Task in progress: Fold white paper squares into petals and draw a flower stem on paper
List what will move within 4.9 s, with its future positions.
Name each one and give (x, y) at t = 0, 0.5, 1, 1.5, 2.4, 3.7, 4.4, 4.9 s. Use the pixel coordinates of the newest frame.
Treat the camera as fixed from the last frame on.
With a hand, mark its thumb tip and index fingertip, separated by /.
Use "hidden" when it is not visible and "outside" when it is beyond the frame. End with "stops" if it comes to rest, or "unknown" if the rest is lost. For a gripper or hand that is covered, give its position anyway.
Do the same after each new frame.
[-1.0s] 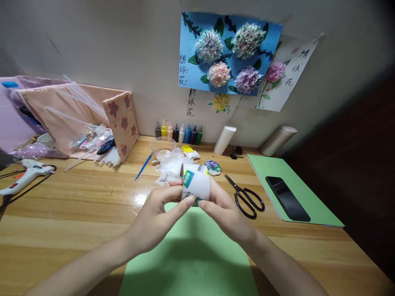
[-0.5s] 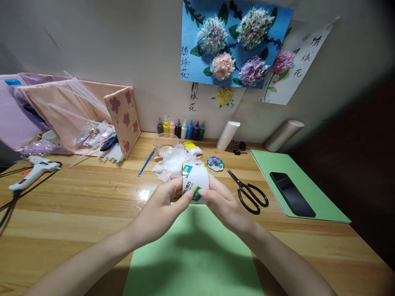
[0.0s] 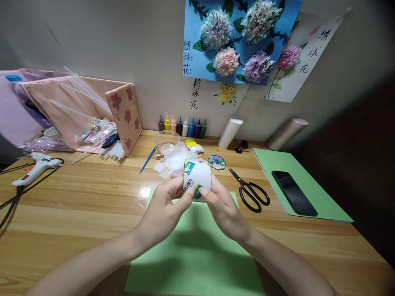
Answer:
roll of clear tape with printed core: (197, 178) (203, 179) (205, 176) (205, 176) (192, 177) (185, 184) (194, 182) (189, 168)
left hand: (197, 187)/(198, 197) (203, 183)/(207, 192) (204, 186)/(214, 186) (205, 196)/(206, 208) (196, 186)/(189, 202) (191, 182)/(190, 195) (191, 182)/(190, 195) (184, 166)/(175, 163)
right hand: (200, 185)/(186, 170) (204, 183)/(192, 170) (202, 183)/(193, 176) (207, 185)/(194, 181) (202, 177)/(202, 174) (196, 175)/(198, 178) (208, 161)/(206, 167) (191, 176)/(187, 171)

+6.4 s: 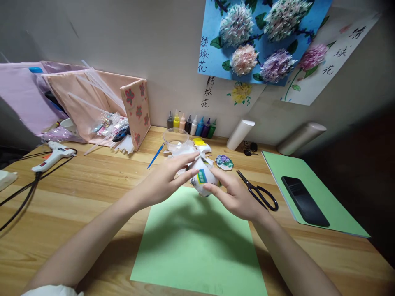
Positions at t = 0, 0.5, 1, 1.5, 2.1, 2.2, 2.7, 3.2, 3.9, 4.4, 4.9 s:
roll of clear tape with printed core: (203, 178) (205, 183) (201, 185) (204, 187) (205, 183) (206, 184) (205, 193) (204, 201) (237, 198) (221, 169) (185, 176)
black scissors: (257, 192) (257, 192) (257, 192) (257, 192) (257, 192) (257, 192) (257, 192) (257, 192) (254, 192) (276, 185) (223, 168)
left hand: (196, 172)/(202, 159) (198, 175)/(193, 182) (190, 168)/(184, 175) (196, 178)/(187, 184) (198, 175)/(192, 181) (197, 178)/(190, 185) (185, 163)/(167, 175) (193, 168)/(173, 183) (237, 170)/(229, 165) (227, 137)/(213, 142) (178, 135)/(167, 142)
right hand: (204, 184)/(204, 186) (205, 191)/(212, 197) (205, 191)/(208, 197) (205, 190)/(208, 197) (206, 190)/(213, 198) (205, 192)/(214, 200) (223, 201)/(211, 198) (215, 207)/(206, 207) (264, 201)/(259, 192) (271, 190)/(275, 191) (220, 183)/(223, 167)

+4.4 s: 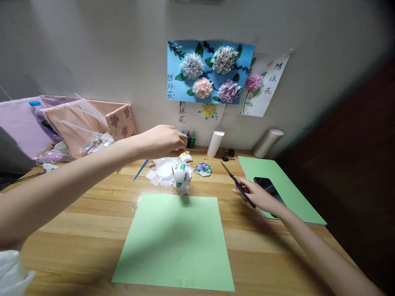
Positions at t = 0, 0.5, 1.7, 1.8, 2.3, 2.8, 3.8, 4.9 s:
roll of clear tape with printed core: (181, 177) (153, 184) (76, 206) (73, 207) (74, 208) (78, 205) (96, 192) (103, 182)
black scissors: (239, 186) (191, 176) (128, 175) (128, 176) (130, 178) (131, 178) (119, 189) (197, 186)
small piece of clear tape: hidden hidden hidden hidden hidden hidden (11, 168) (168, 181)
left hand: (184, 152)/(174, 156) (146, 153)/(140, 159) (75, 177)/(70, 187) (78, 178)/(67, 187) (79, 179)/(75, 186) (78, 180)/(80, 184) (0, 159)/(25, 163) (165, 174)/(171, 177)
right hand: (234, 190)/(238, 191) (186, 188)/(192, 174) (121, 187)/(125, 169) (122, 188)/(125, 171) (124, 190)/(128, 173) (126, 188)/(130, 174) (104, 196)/(113, 191) (180, 183)/(186, 185)

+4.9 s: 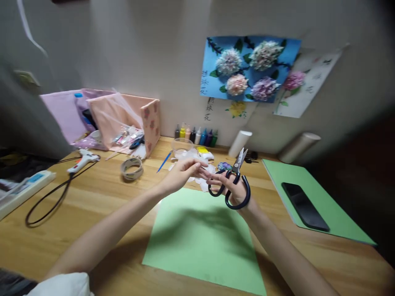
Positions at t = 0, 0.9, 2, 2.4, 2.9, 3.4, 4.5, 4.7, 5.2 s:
black scissors: (232, 181) (213, 194) (215, 191) (215, 190) (214, 192) (217, 195) (243, 172) (257, 167) (241, 169)
small piece of clear tape: (204, 172) (205, 154) (208, 155) (208, 155) (208, 156) (203, 151) (215, 168) (203, 161) (219, 166)
left hand: (206, 164)/(208, 168) (198, 148)/(202, 149) (201, 151)/(205, 151) (201, 151)/(205, 150) (202, 151)/(205, 151) (199, 144)/(202, 147) (215, 158)/(213, 169) (205, 150)/(204, 161) (217, 160)/(225, 164)
right hand: (218, 175)/(219, 179) (209, 185)/(204, 198) (209, 183)/(208, 194) (207, 185)/(210, 193) (211, 185)/(205, 195) (213, 182)/(208, 196) (224, 167)/(232, 169) (234, 162)/(243, 165) (220, 170)/(225, 171)

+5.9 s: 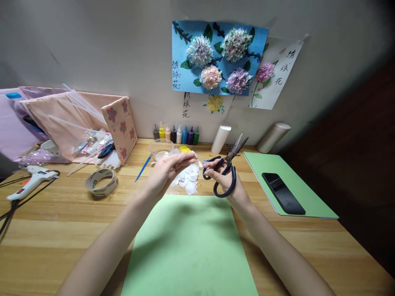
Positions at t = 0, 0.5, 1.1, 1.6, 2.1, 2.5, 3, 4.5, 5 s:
black scissors: (224, 169) (197, 195) (202, 190) (201, 190) (200, 182) (203, 182) (204, 183) (204, 193) (204, 195)
small piece of clear tape: (198, 163) (197, 153) (199, 156) (195, 155) (191, 153) (193, 151) (193, 153) (189, 164) (188, 164)
left hand: (184, 154)/(193, 155) (183, 154)/(194, 150) (190, 161)/(197, 154) (192, 162)/(197, 153) (191, 162)/(194, 151) (183, 158)/(193, 151) (176, 157)/(190, 152) (183, 163)/(195, 164) (174, 152)/(191, 155)
right hand: (207, 167)/(212, 165) (194, 185)/(184, 197) (195, 183)/(192, 194) (192, 185)/(193, 192) (192, 181)/(199, 181) (193, 182)/(202, 184) (193, 182)/(200, 186) (194, 200)/(203, 198) (194, 206)/(203, 199)

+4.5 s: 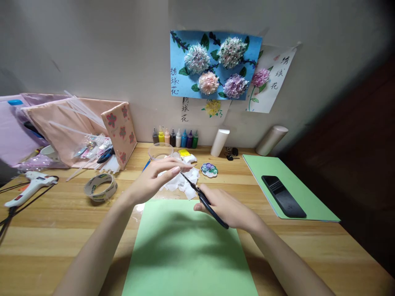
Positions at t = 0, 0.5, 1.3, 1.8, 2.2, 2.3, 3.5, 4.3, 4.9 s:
black scissors: (203, 198) (203, 200) (254, 197) (262, 196) stops
small piece of clear tape: (187, 169) (186, 169) (221, 188) (233, 202) (245, 195) (237, 197) (228, 199) stops
left hand: (181, 168)/(193, 169) (173, 158)/(190, 159) (190, 169)/(215, 170) (205, 182)/(225, 184) (214, 191)/(225, 188) (217, 195)/(227, 192) (211, 192)/(218, 185) (209, 191)/(215, 184) (209, 190)/(221, 189)
right hand: (193, 205)/(202, 203) (193, 211)/(202, 204) (252, 199)/(259, 191) (236, 205)/(233, 206) (247, 192)/(248, 194) (239, 193)/(240, 195) (226, 196)/(232, 203) (233, 207)/(223, 202) (235, 199)/(232, 191)

